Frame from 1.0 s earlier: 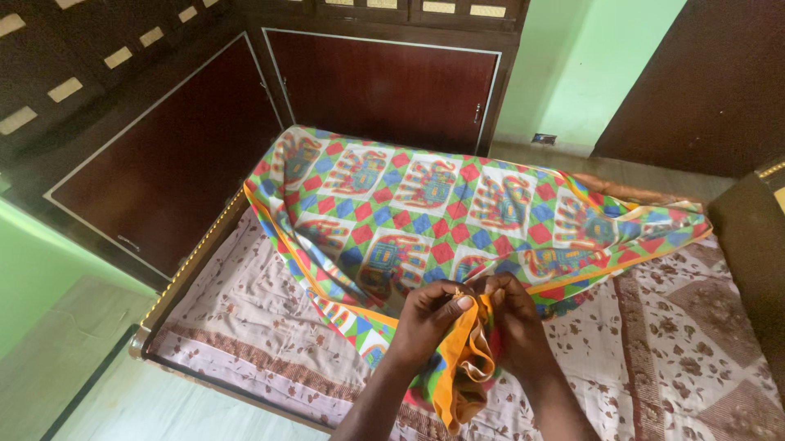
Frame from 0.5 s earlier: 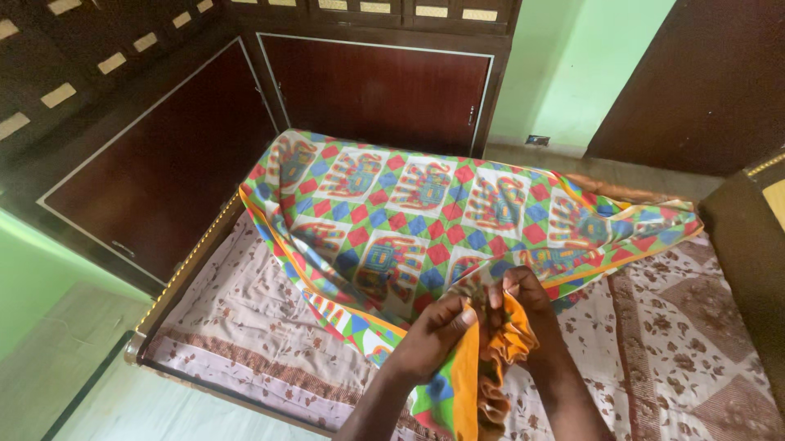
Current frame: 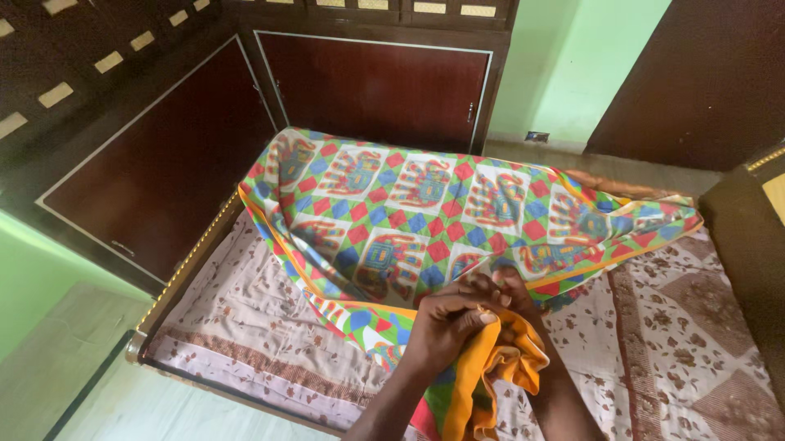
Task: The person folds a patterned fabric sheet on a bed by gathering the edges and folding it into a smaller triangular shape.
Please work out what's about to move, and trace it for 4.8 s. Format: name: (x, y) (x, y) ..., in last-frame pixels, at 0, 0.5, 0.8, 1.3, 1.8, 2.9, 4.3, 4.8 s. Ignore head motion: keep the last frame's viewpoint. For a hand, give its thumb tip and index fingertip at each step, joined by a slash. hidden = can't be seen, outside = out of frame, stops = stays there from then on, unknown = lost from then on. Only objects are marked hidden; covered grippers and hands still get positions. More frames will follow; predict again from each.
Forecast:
colorful elephant-patterned sheet: (435, 243) (430, 246) (432, 239) (434, 221) (448, 248) (452, 261) (515, 212) (547, 242)
left hand: (495, 316)/(495, 305) (492, 310)/(490, 302) (482, 282)/(476, 285) (477, 247)/(470, 252) (413, 212)/(412, 219) (347, 198)/(343, 205) (297, 65)/(305, 77) (333, 124)/(347, 136)
right hand: (495, 272)/(482, 270) (501, 273)/(479, 269) (521, 285)/(517, 270) (485, 355)/(489, 325) (502, 352)/(520, 349) (620, 284)/(612, 277) outside outside

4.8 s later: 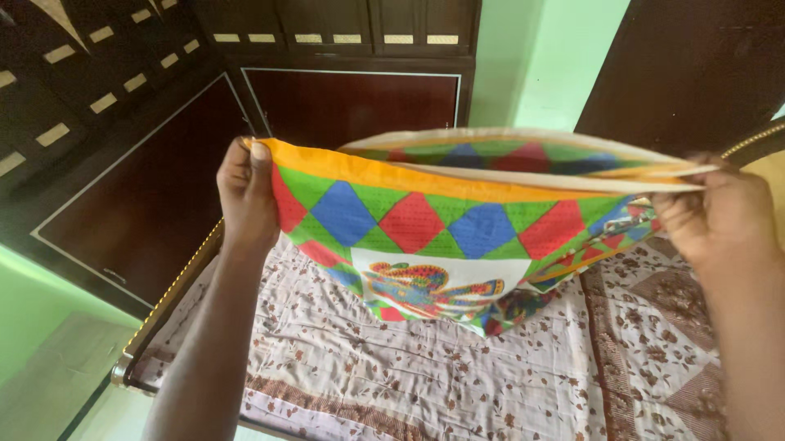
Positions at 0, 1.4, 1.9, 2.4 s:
colorful elephant-patterned sheet: (460, 239) (432, 273) stops
left hand: (258, 143)/(274, 153) (353, 395)/(355, 403) (360, 426)/(362, 423) (363, 326)/(360, 325)

